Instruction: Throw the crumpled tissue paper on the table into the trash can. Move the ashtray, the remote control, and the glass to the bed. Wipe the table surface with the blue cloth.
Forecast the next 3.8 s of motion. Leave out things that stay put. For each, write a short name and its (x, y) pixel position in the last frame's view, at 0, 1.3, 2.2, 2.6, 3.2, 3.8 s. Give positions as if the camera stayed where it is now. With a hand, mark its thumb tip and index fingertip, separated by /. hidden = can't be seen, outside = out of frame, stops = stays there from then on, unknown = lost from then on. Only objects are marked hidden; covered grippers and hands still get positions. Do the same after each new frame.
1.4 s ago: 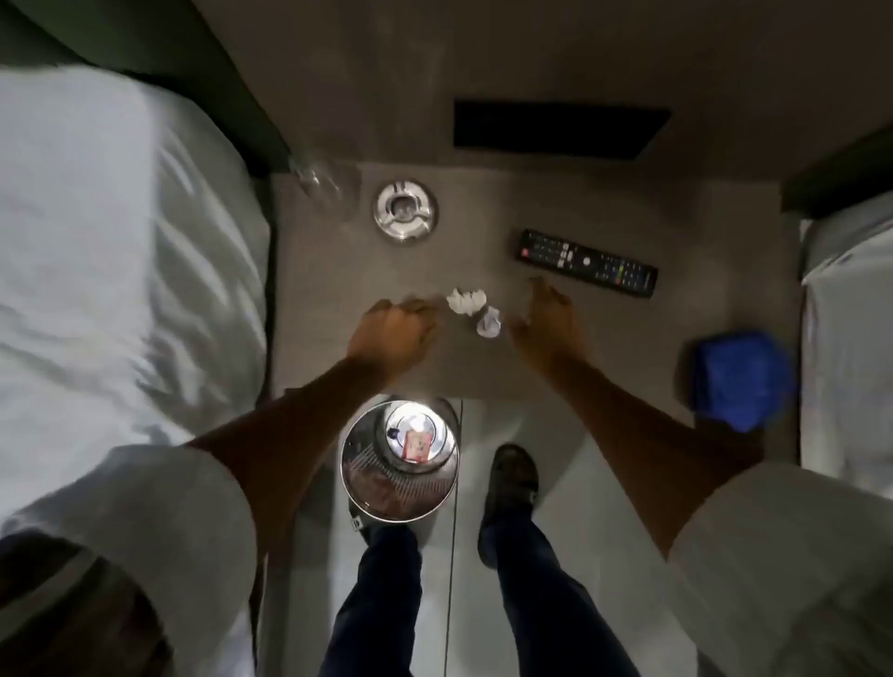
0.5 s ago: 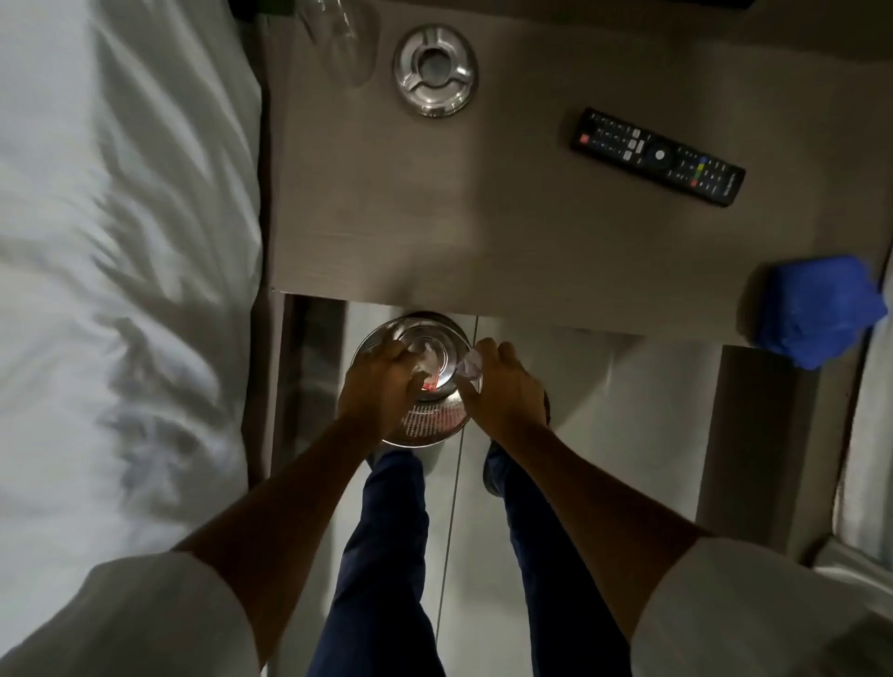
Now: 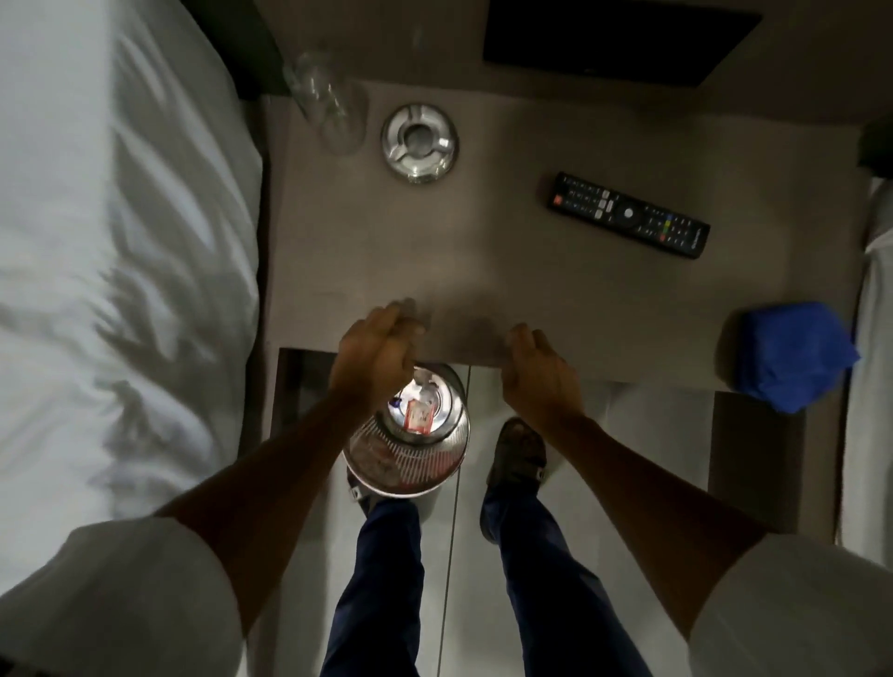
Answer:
round metal ashtray: (419, 142) (126, 226) outside outside outside hidden
black remote control: (629, 215) (299, 189) outside stops
clear drinking glass: (326, 101) (326, 101) (289, 74) (265, 57) outside outside
left hand: (403, 347)/(413, 333) (204, 262)/(113, 181) outside (34, 78)/(26, 34) outside (414, 293)/(411, 272)
right hand: (513, 365)/(513, 340) (280, 242)/(309, 200) (270, 116)/(261, 53) (229, 67)/(236, 12) outside (482, 313)/(494, 294)

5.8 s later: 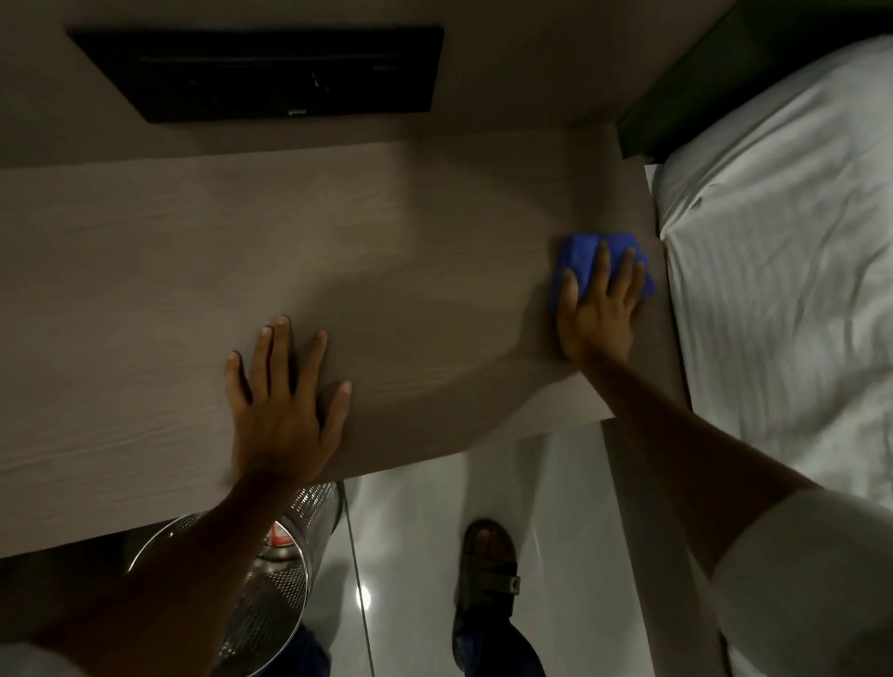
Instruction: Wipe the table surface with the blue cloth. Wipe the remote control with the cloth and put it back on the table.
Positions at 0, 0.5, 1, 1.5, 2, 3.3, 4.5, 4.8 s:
blue cloth: (603, 272) (519, 245) (411, 185) (476, 225) outside outside outside hidden
left hand: (340, 383)/(310, 334) (340, 382)/(312, 333) (343, 382)/(317, 334) (352, 386)/(324, 335) (52, 436)/(7, 381) (7, 516)/outside outside outside
right hand: (570, 274)/(606, 249) (493, 275)/(513, 231) (404, 225)/(415, 180) (466, 232)/(501, 200) outside/(13, 200) (114, 462)/(134, 401) outside/(108, 598) outside

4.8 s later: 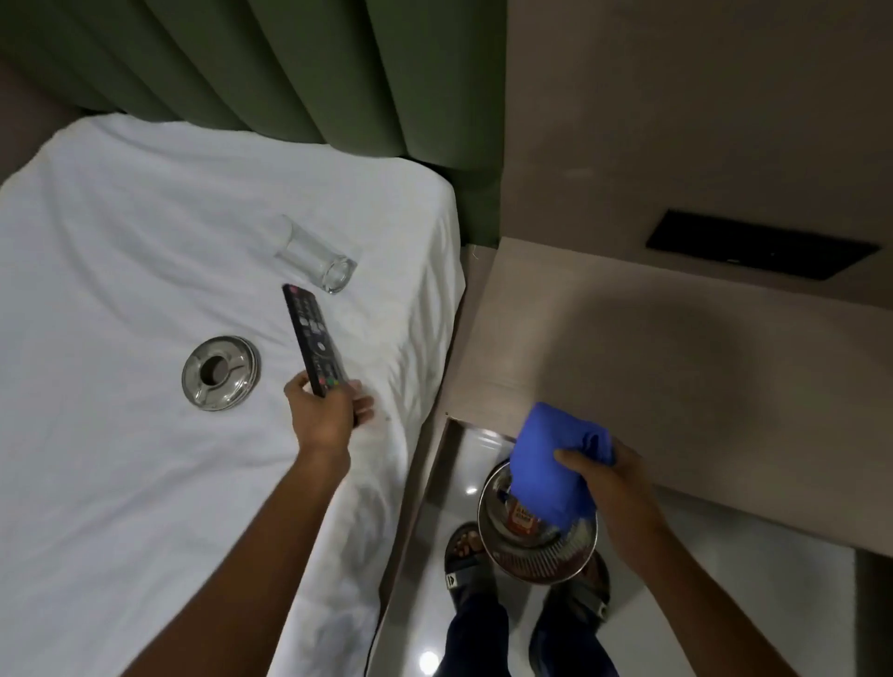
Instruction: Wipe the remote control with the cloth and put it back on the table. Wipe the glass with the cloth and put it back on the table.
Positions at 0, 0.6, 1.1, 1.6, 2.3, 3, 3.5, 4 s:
black remote control: (317, 349) (460, 426) (573, 343) (663, 370) stops
clear drinking glass: (314, 255) (314, 255) (314, 255) (314, 255) (314, 255) (321, 264) (393, 342) (466, 329)
blue cloth: (558, 463) (498, 358) (618, 402) (772, 428) (706, 392) (438, 303) (421, 313) (482, 370)
left hand: (355, 389)/(331, 376) (401, 385)/(473, 405) (560, 344)/(592, 366) (670, 383)/(660, 391) (645, 400)/(610, 373) (275, 274)/(305, 225) (376, 371)/(391, 319) (457, 374)/(435, 326)
right hand: (556, 457)/(564, 437) (502, 405)/(479, 356) (607, 442)/(592, 412) (794, 452)/(779, 413) (710, 424)/(717, 377) (443, 317)/(458, 271) (398, 321)/(400, 303) (512, 339)/(480, 339)

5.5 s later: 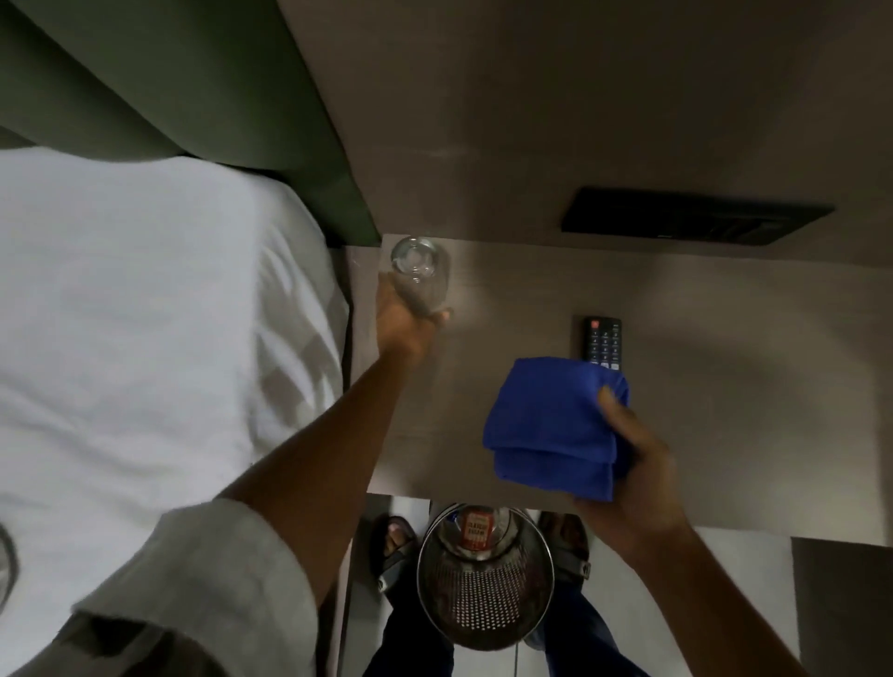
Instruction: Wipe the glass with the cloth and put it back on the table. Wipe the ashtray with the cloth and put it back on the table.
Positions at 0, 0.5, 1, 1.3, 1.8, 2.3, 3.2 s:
round metal ashtray: (4, 565) (4, 565) (53, 533) (166, 549) (399, 422) (513, 305) (562, 304)
blue cloth: (555, 426) (369, 505) (97, 545) (100, 532) (423, 485) (640, 498) outside
left hand: (446, 312)/(394, 276) outside outside (102, 574)/(114, 528) (365, 462)/(382, 454) (490, 312)/(493, 312) outside/(886, 496)
right hand: (594, 403)/(560, 379) (360, 507)/(378, 446) (102, 574)/(83, 514) (115, 604)/(61, 517) (412, 566)/(389, 483) (635, 487)/(672, 474) outside

